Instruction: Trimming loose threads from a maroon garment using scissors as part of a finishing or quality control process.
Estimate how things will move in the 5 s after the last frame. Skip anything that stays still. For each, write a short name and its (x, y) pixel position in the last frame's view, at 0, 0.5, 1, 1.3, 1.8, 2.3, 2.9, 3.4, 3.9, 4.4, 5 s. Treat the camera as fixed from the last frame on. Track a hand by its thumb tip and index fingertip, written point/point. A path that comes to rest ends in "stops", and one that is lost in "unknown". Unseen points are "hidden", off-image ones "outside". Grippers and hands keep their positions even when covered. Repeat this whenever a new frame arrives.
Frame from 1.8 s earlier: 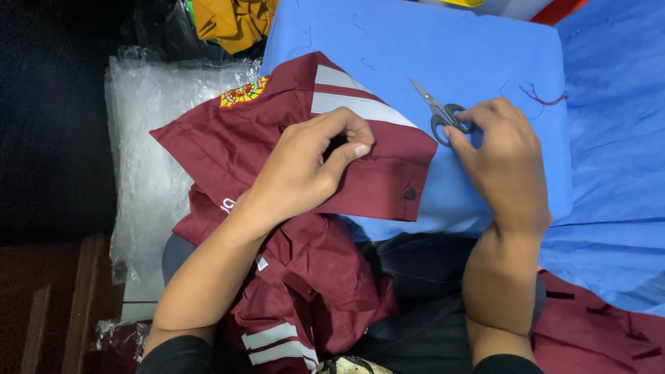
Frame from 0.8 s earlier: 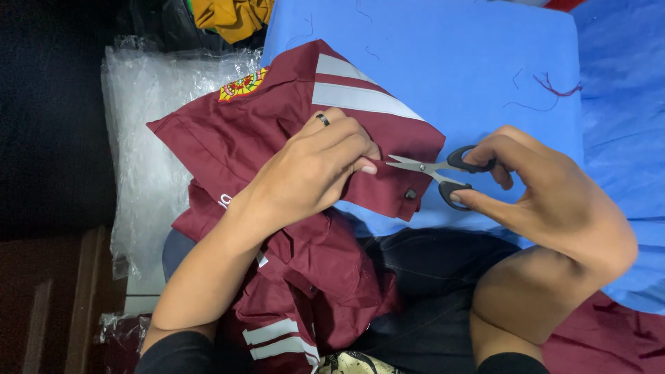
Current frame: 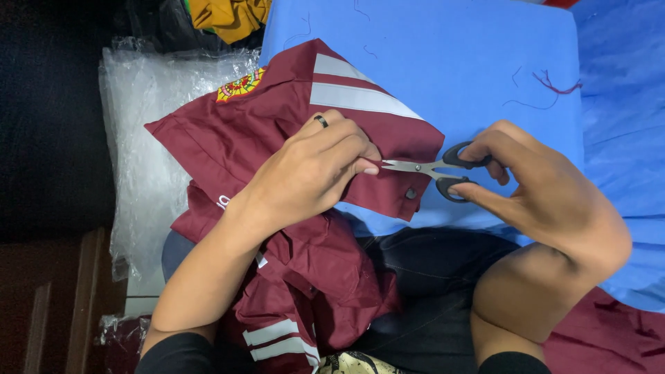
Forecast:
small black-handled scissors: (434, 169) (432, 167) (485, 87) (457, 72) stops
left hand: (377, 163)/(374, 161) (374, 163)/(372, 161) (375, 164)/(372, 160) (374, 157)/(366, 155) (337, 108)/(369, 129) (345, 114)/(350, 79) (364, 139)/(364, 75) (364, 145)/(370, 82) (373, 155)/(383, 95) (351, 133)/(367, 127) (391, 183)/(376, 144)
right hand: (459, 194)/(460, 165) (459, 187)/(461, 163) (485, 108)/(498, 94) (465, 121)/(472, 108) (439, 131)/(445, 134) (459, 113)/(451, 124) (408, 165)/(430, 75) (400, 187)/(407, 108) (408, 155)/(420, 83) (421, 159)/(428, 118) (428, 117)/(412, 139)

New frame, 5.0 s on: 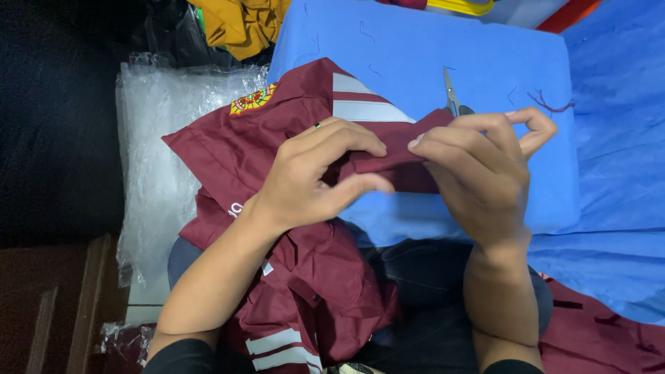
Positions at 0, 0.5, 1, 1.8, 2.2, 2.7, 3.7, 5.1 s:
left hand: (394, 191)/(380, 155) (381, 163)/(384, 156) (400, 188)/(393, 151) (366, 161)/(381, 154) (362, 164)/(373, 149) (370, 157)/(373, 143) (374, 151)/(378, 148) (377, 155)/(381, 140)
right hand: (428, 131)/(413, 151) (440, 132)/(415, 149) (439, 137)/(423, 156) (419, 134)/(416, 152) (397, 160)/(402, 164) (389, 156)/(394, 157) (434, 132)/(435, 140) (413, 148)/(414, 148)

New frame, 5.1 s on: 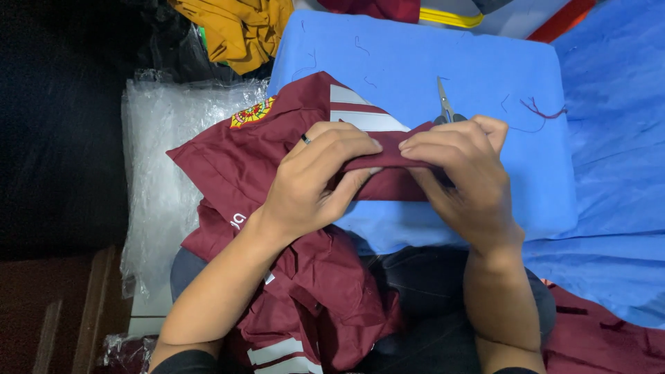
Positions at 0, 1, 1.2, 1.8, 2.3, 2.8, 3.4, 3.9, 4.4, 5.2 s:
small black-handled scissors: (446, 108) (446, 108) (446, 108) (446, 108) (446, 108) (446, 108) (446, 108) (465, 127) (461, 159) (447, 167)
left hand: (372, 163)/(375, 150) (368, 163)/(377, 156) (373, 167)/(378, 160) (372, 166)/(376, 153) (379, 165)/(377, 157) (376, 159)/(372, 157) (371, 160)/(374, 154) (373, 172)/(380, 162) (381, 175)/(378, 165) (377, 170)/(381, 163)
right hand: (407, 156)/(408, 156) (394, 161)/(397, 167) (392, 165)/(388, 166) (402, 158)/(402, 159) (393, 160)/(395, 166) (472, 123)/(475, 128) (452, 124)/(466, 133) (462, 146)/(480, 133) (474, 181)/(491, 149) (463, 176)/(464, 154)

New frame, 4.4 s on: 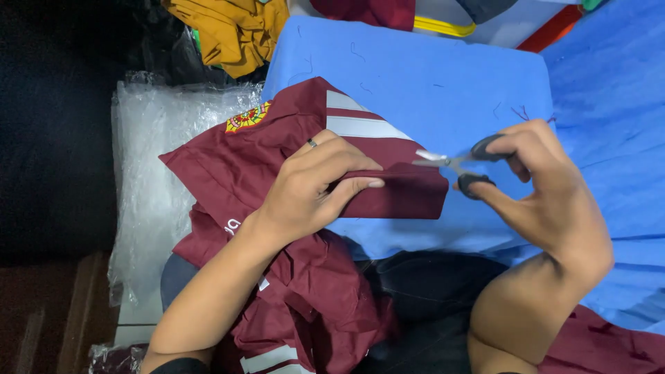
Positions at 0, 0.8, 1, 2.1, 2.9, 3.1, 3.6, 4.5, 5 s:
small black-handled scissors: (459, 166) (444, 173) (444, 174) (434, 178) (440, 190) (447, 188) (434, 193) (428, 181) (450, 158)
left hand: (379, 181)/(376, 171) (375, 176)/(379, 169) (376, 176)/(379, 169) (378, 181)/(382, 156) (359, 171)/(375, 159) (354, 172)/(371, 157) (374, 176)/(375, 158) (353, 161)/(356, 163) (351, 165)/(361, 166)
right hand: (468, 187)/(485, 155) (458, 182)/(459, 161) (457, 182)/(459, 162) (447, 189)/(450, 170) (452, 209)/(473, 203) (461, 206)/(477, 196) (452, 210)/(465, 203) (443, 208)/(465, 184) (458, 183)/(484, 168)

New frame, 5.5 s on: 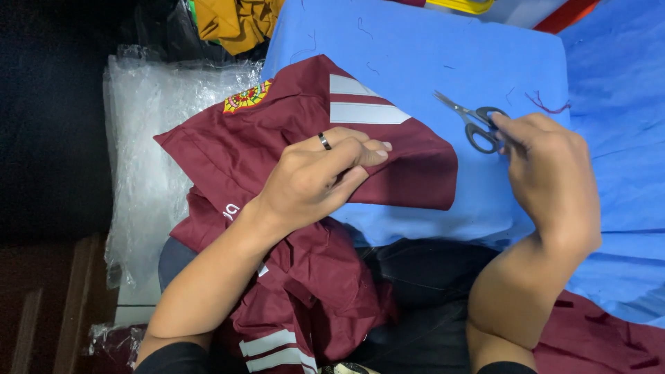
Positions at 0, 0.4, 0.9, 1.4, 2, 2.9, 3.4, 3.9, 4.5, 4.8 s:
small black-handled scissors: (473, 121) (473, 119) (473, 119) (473, 119) (473, 119) (473, 119) (473, 124) (476, 140) (442, 159) (443, 159)
left hand: (360, 154)/(372, 162) (362, 157)/(371, 159) (361, 158)/(371, 161) (362, 158)/(372, 160) (362, 159)/(367, 164) (358, 159)/(379, 153) (360, 159)/(384, 153) (357, 158)/(383, 155) (354, 158)/(381, 149) (357, 157)/(379, 150)
right hand: (511, 139)/(492, 118) (397, 165)/(405, 149) (395, 155)/(395, 161) (428, 144)/(430, 146) (394, 156)/(399, 163) (510, 134)/(511, 122) (475, 145)/(483, 121) (474, 168)/(503, 133) (458, 175)/(465, 151) (458, 170)/(466, 151)

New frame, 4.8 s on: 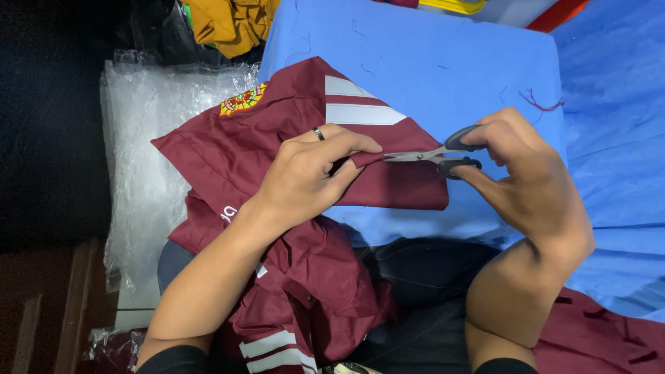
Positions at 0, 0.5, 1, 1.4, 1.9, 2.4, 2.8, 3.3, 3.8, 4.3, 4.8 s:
small black-handled scissors: (436, 156) (434, 156) (432, 156) (430, 156) (477, 112) (484, 110) (484, 110) (484, 110) (484, 110) hidden hidden
maroon shirt with reflective stripes: (302, 229) (303, 228) (302, 228) (302, 229) (303, 230) (308, 227) (304, 226) (308, 226) (356, 177) (345, 174) (337, 177)
left hand: (352, 157)/(374, 149) (352, 157)/(374, 150) (350, 158)/(374, 152) (350, 158)/(375, 152) (388, 179)/(382, 153) (347, 136)/(366, 110) (336, 137)/(317, 70) (352, 140)/(351, 87) (357, 152)/(360, 89) (300, 212)/(325, 162) (288, 218)/(323, 185)
right hand: (453, 168)/(460, 149) (452, 167)/(456, 148) (449, 167)/(453, 150) (446, 164)/(452, 151) (493, 127)/(490, 112) (428, 140)/(420, 120) (424, 141)/(423, 155) (438, 140)/(436, 146) outside (511, 101)/(510, 111) (382, 147)/(391, 151)

